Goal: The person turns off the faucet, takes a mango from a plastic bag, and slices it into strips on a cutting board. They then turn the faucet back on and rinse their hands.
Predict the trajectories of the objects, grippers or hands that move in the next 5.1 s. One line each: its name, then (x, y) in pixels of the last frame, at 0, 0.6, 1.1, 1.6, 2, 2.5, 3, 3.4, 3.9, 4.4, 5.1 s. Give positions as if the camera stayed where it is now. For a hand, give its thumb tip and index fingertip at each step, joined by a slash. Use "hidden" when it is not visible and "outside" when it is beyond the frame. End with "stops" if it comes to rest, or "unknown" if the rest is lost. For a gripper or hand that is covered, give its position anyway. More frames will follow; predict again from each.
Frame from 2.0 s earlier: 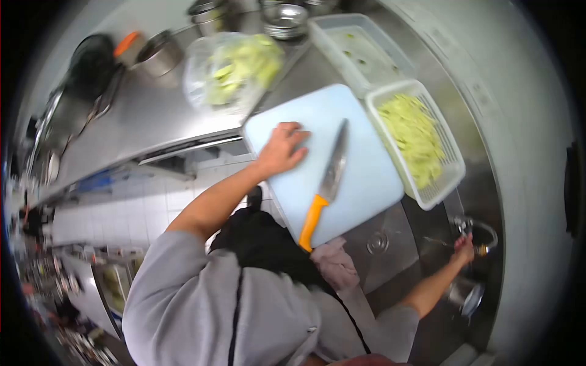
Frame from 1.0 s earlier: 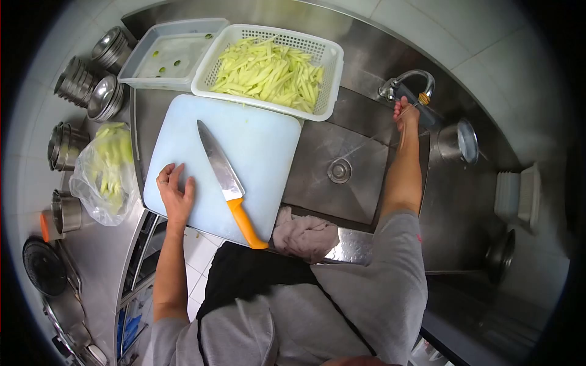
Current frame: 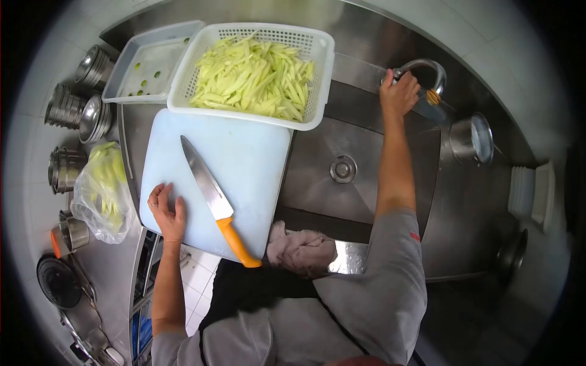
peeled green mango piece: hidden hidden hidden hidden hidden hidden hidden hidden hidden (84, 207) (95, 195)
left hand: (178, 201)/(170, 187) (177, 198)/(169, 185) (177, 200)/(169, 187) (177, 200)/(169, 187) (176, 200)/(168, 187) (176, 200)/(167, 187) (155, 209)/(146, 199) (109, 202)/(104, 193) (95, 204)/(91, 197) (88, 209)/(88, 203) (98, 201)/(100, 200)
right hand: (385, 71)/(407, 71) (387, 92)/(405, 89) (387, 92)/(405, 87) (386, 93)/(405, 88) (389, 102)/(409, 95) (378, 127)/(385, 125) (279, 198)/(281, 190) (269, 211)/(273, 207) (262, 230)/(268, 227) (217, 227)/(225, 222) (218, 225)/(225, 215)

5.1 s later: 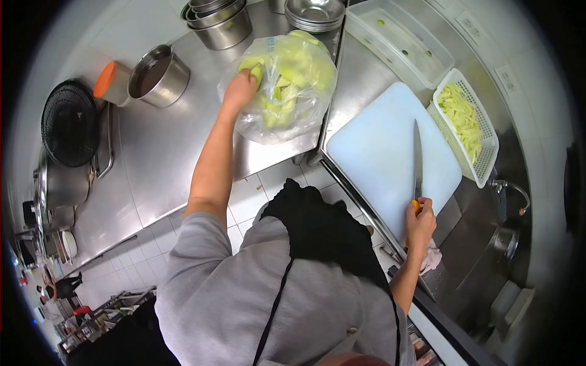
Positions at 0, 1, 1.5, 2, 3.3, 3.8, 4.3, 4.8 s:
orange-handled chef's knife: (418, 186) (428, 197) (411, 199) (409, 204) (417, 196) (413, 191) (398, 179) (412, 203)
peeled green mango piece: (252, 69) (395, 148) (395, 157) (393, 159) stops
left hand: (252, 78)/(250, 78) (390, 153)/(407, 142) (387, 159)/(400, 153) (393, 157)/(395, 154) (389, 158)/(390, 154) (390, 157)/(391, 154) (389, 159)/(390, 156) (394, 169)/(399, 158)
right hand: (414, 205)/(421, 200) (424, 209)/(424, 205) (414, 210)/(417, 209) (413, 216)/(416, 217) (426, 206)/(429, 208) (419, 203)/(424, 205) (403, 191)/(406, 194) (416, 217)/(420, 219)

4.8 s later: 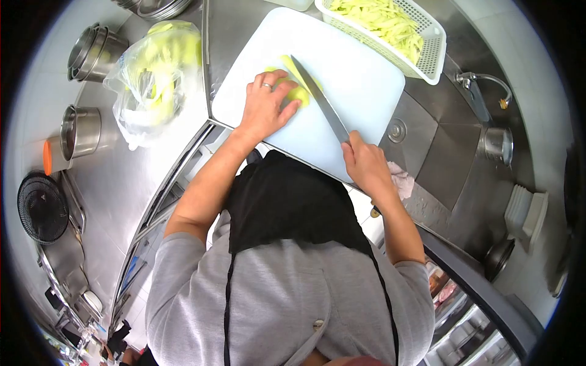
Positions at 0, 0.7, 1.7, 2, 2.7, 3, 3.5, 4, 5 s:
orange-handled chef's knife: (339, 130) (354, 125) (356, 119) (353, 115) (344, 109) (343, 107) (339, 105) (336, 102) (338, 99)
bunch of green mango strips: (298, 71) (324, 79) (324, 79) (322, 79) (321, 75) (319, 75) (317, 73) stops
left hand: (294, 101)/(292, 87) (317, 83)/(320, 75) (316, 81)/(319, 75) (314, 80)/(315, 73) (302, 73)/(308, 68) (298, 70)/(303, 65) (297, 68)/(301, 65) (296, 66)/(297, 63) (293, 65)/(296, 60)
right hand: (346, 145)/(354, 146) (361, 144)/(365, 140) (369, 138)/(368, 133) (364, 134)/(366, 131) (359, 129)/(359, 126) (350, 122)/(357, 121) (346, 120)/(354, 121) (345, 116)/(351, 115) (346, 116)/(354, 116)

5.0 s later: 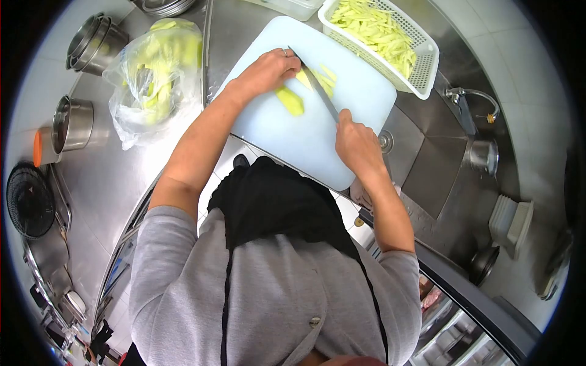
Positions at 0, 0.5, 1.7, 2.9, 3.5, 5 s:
orange-handled chef's knife: (332, 110) (331, 106) (326, 112) (322, 130) (316, 130) (303, 122)
left hand: (291, 74)/(295, 69) (294, 72)/(295, 69) (282, 73)/(288, 71) (292, 98)/(293, 95) (289, 97)/(290, 95) (280, 90)/(281, 89)
right hand: (340, 126)/(347, 126) (338, 122)/(345, 122) (338, 127)/(341, 126) (334, 151)/(333, 147) (327, 148)/(328, 145) (308, 138)/(315, 137)

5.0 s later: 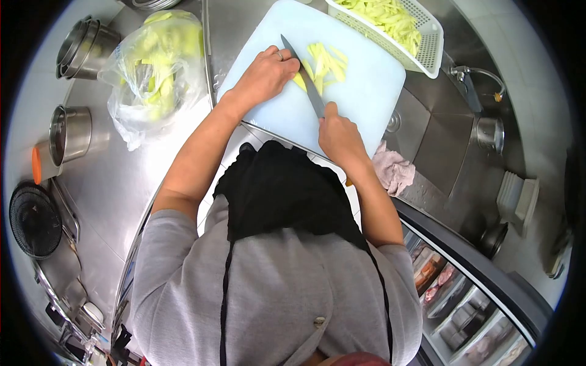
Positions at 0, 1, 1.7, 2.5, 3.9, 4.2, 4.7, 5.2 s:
orange-handled chef's knife: (318, 104) (314, 99) (309, 99) (306, 101) (367, 110) (327, 122) (377, 87) (436, 73)
peeled green mango piece: (300, 79) (292, 72) (286, 69) (289, 67) hidden hidden hidden hidden
bunch of green mango strips: (327, 63) (327, 63) (327, 63) (327, 63) (318, 68) (308, 60) (360, 15) (389, 14)
left hand: (292, 73)/(293, 72) (279, 66)/(282, 63) (277, 62)/(279, 59) (264, 63)/(272, 59) (307, 67)/(298, 49) (317, 62)/(305, 44) (368, 21)/(366, 2) (415, 4)/outside
right hand: (324, 121)/(332, 119) (319, 118)/(327, 117) (316, 117)/(323, 115) (314, 115)/(321, 113) (369, 124)/(376, 120) (329, 132)/(337, 133) (373, 100)/(379, 110) (431, 78)/(433, 89)

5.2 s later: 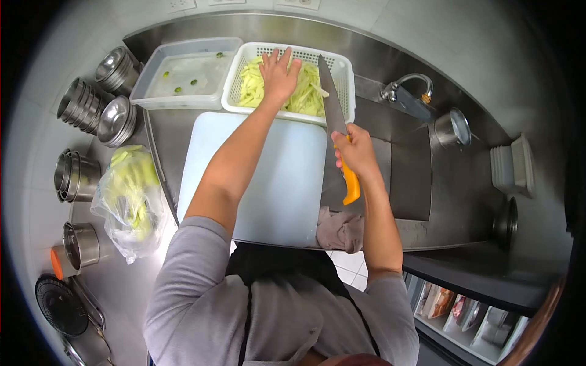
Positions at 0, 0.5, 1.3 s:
orange-handled chef's knife: (336, 126) (311, 175) (275, 226)
left hand: (300, 61)/(289, 49) (211, 130)/(218, 113) (239, 205)/(225, 185)
right hand: (333, 134)/(339, 144) (313, 189)/(317, 196) (279, 235)/(282, 240)

